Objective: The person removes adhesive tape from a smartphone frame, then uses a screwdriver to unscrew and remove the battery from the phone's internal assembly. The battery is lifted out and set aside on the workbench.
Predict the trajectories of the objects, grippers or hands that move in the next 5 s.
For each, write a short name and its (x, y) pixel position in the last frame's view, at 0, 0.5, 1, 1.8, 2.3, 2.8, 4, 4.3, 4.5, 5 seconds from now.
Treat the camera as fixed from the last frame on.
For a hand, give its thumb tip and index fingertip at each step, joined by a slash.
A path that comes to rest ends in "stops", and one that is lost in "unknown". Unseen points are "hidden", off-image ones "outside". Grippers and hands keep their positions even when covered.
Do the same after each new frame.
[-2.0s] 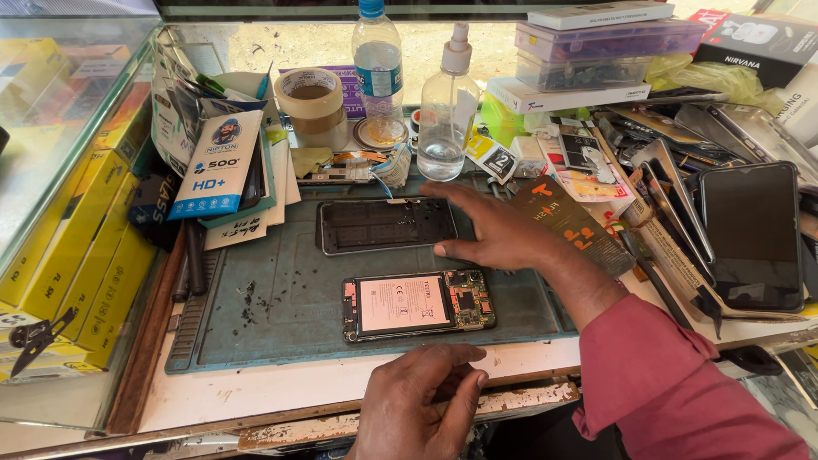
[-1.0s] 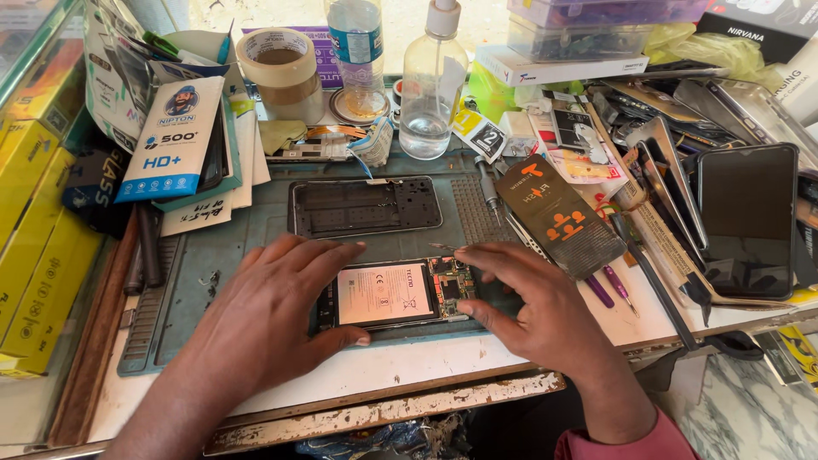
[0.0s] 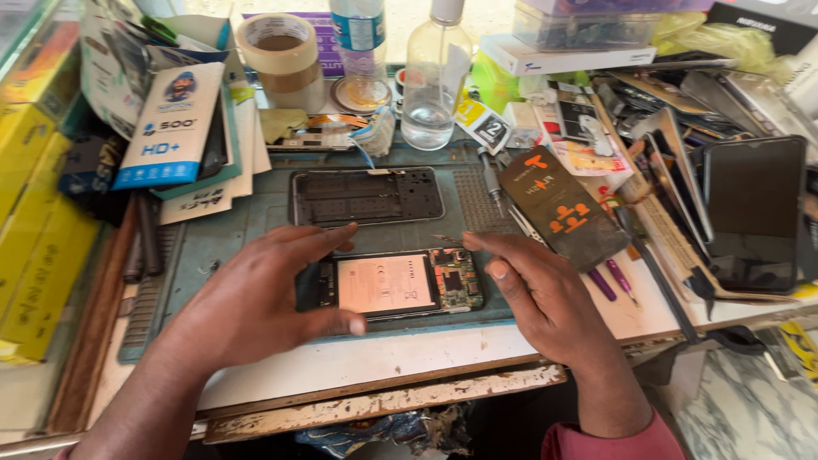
opened smartphone with battery: (401, 284) (401, 284) (401, 288) (405, 292) (403, 292) (408, 231) (435, 277) (433, 286) (433, 287) (435, 293)
left hand: (358, 317)/(350, 227) (301, 250)/(320, 233) (347, 316)/(343, 242) (355, 206)/(382, 220) (393, 250)/(388, 264) (380, 231)/(380, 216) (292, 356)/(280, 351) (295, 358)/(286, 348) (297, 325)/(296, 301) (320, 309)/(316, 299)
right hand: (491, 266)/(471, 235) (463, 299)/(463, 240) (460, 324)/(463, 234) (464, 326)/(472, 241) (463, 323)/(471, 239) (505, 276)/(538, 209) (468, 246)/(443, 238) (463, 255)/(442, 243) (467, 256)/(446, 244) (460, 268)/(446, 250)

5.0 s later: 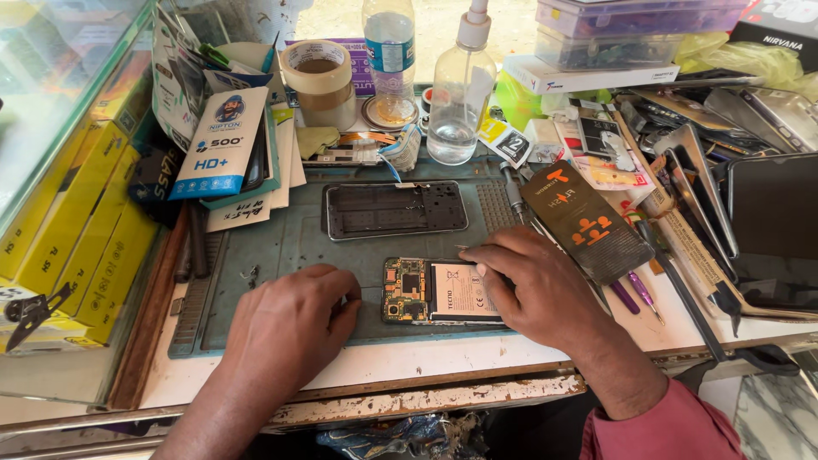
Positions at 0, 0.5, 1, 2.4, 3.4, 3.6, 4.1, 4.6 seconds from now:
gray precision screwdriver: (514, 195) (514, 195) (514, 195) (514, 195) (560, 168) (570, 222) (602, 253) (591, 274)
left hand: (351, 305)/(348, 296) (320, 267)/(314, 265) (321, 307)/(286, 234) (362, 340)/(314, 250) (424, 322)/(397, 239) (421, 325)/(408, 241) stops
right hand: (482, 273)/(469, 255) (475, 271)/(466, 254) (475, 274)/(463, 254) (471, 270)/(464, 252) (564, 191)/(565, 154) (582, 233)/(601, 163) (587, 267)/(598, 240) (570, 287)/(627, 240)

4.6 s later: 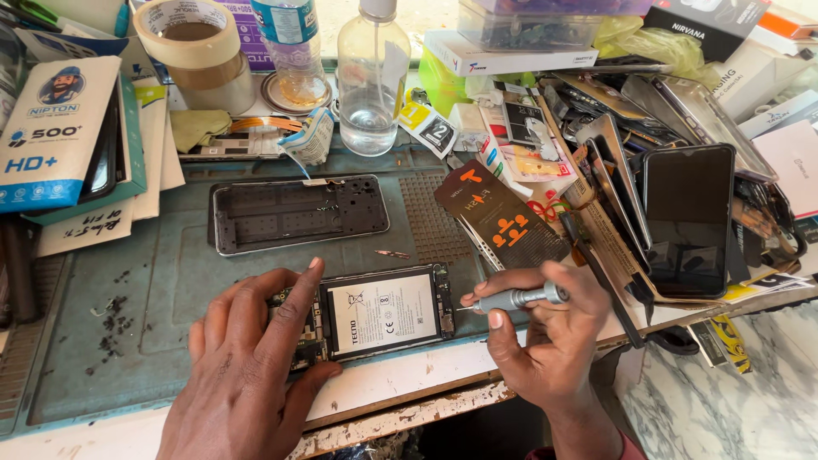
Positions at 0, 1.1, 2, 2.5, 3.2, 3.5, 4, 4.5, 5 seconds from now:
gray precision screwdriver: (515, 299) (482, 297) (482, 292) (485, 286) (482, 290) (481, 289) (482, 289) stops
left hand: (333, 368)/(309, 265) (335, 365)/(312, 262) (336, 368)/(309, 264) (336, 368)/(314, 264) (333, 367)/(312, 263) (333, 368)/(312, 264) (333, 365)/(309, 260) (332, 369)/(300, 249) (332, 367)/(297, 246)
right hand: (493, 310)/(552, 261) (466, 310)/(493, 266) (486, 302)/(489, 254) (490, 299)/(500, 242) (480, 311)/(497, 252) (477, 300)/(490, 249) (499, 299)/(490, 245) (481, 294)/(492, 240) (500, 292)/(496, 245)

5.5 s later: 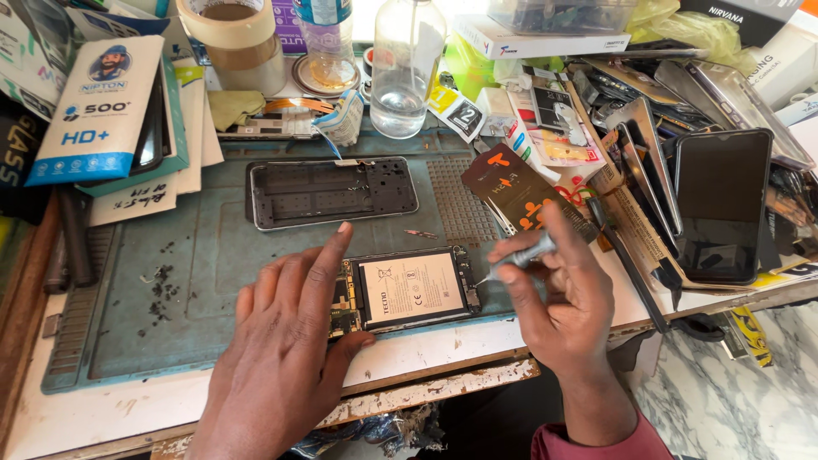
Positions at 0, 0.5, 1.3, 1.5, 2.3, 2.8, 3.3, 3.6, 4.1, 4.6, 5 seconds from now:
gray precision screwdriver: (521, 258) (528, 255) (499, 277) (492, 273) (508, 272) (497, 250) stops
metal tweezers: (504, 221) (504, 221) (504, 221) (504, 221) (504, 221) (504, 221) (500, 234) (539, 251) (517, 280) stops
right hand: (508, 273)/(547, 210) (531, 267)/(568, 204) (474, 288)/(497, 289) (475, 290)/(497, 281) (489, 282)/(489, 267) (487, 261)/(493, 231) (519, 246)/(522, 232) (519, 249)/(532, 234) (533, 296)/(515, 273) stops

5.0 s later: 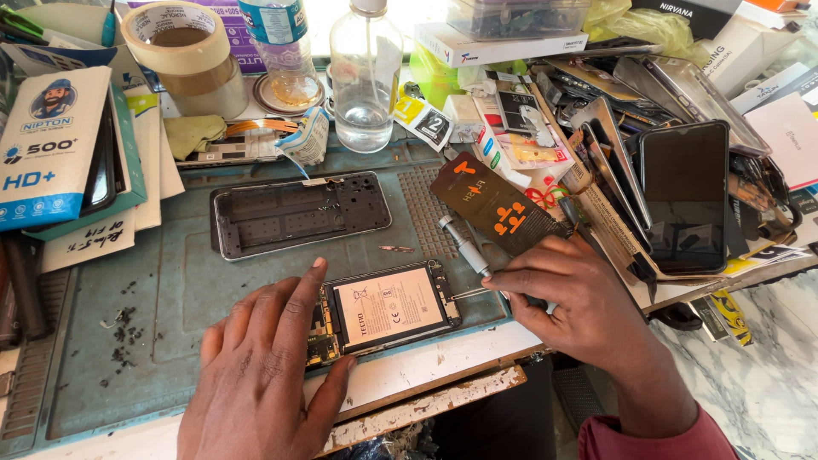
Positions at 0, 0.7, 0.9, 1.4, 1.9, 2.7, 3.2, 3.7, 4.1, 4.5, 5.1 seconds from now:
gray precision screwdriver: (470, 253) (470, 253) (470, 253) (470, 253) (470, 253) (470, 253) (470, 253) (463, 245) (506, 253) (490, 257) (492, 276)
metal tweezers: (488, 290) (485, 296) (481, 295) (465, 305) (475, 305) (493, 303) (483, 236) (468, 233) stops
left hand: (343, 364)/(310, 257) (343, 360)/(309, 262) (342, 360)/(304, 260) (350, 384)/(278, 255) (352, 380)/(288, 255) (353, 377)/(290, 257) (355, 375)/(299, 266) (355, 375)/(302, 268) (356, 378)/(308, 264) (356, 378)/(308, 264) (401, 343)/(386, 314)
right hand: (511, 301)/(491, 284) (504, 305)/(493, 286) (503, 301)/(494, 284) (502, 301)/(492, 284) (503, 305)/(493, 288) (472, 304)/(477, 288) (495, 252)/(494, 219) (468, 267)/(471, 234) (499, 262)/(499, 242) (477, 277)/(481, 252) (483, 291)/(488, 264)

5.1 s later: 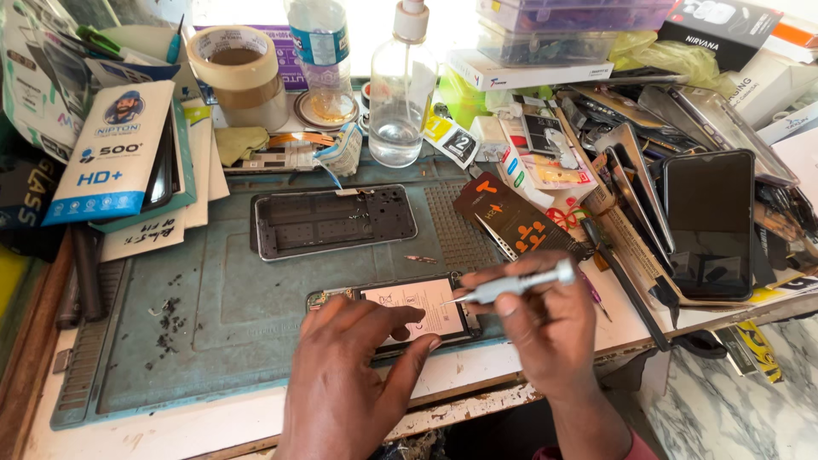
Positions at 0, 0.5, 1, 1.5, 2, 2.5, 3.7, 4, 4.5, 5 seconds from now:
gray precision screwdriver: (514, 284) (492, 315) (491, 319) (492, 318) (488, 322) (492, 318) (516, 274) (510, 273) (516, 286) (516, 292)
left hand: (425, 342)/(411, 314) (418, 342)/(412, 322) (415, 345)/(412, 325) (412, 344)/(417, 325) (411, 340)/(415, 324) (417, 350)/(417, 322) (421, 343)/(387, 263) stops
right hand: (505, 296)/(510, 271) (493, 331)/(502, 303) (492, 334)/(499, 306) (494, 333)/(501, 306) (490, 340)/(494, 310) (487, 333)/(496, 302) (500, 294)/(508, 264) (493, 296)/(500, 264) (467, 309)/(497, 285) (530, 298)/(523, 247)

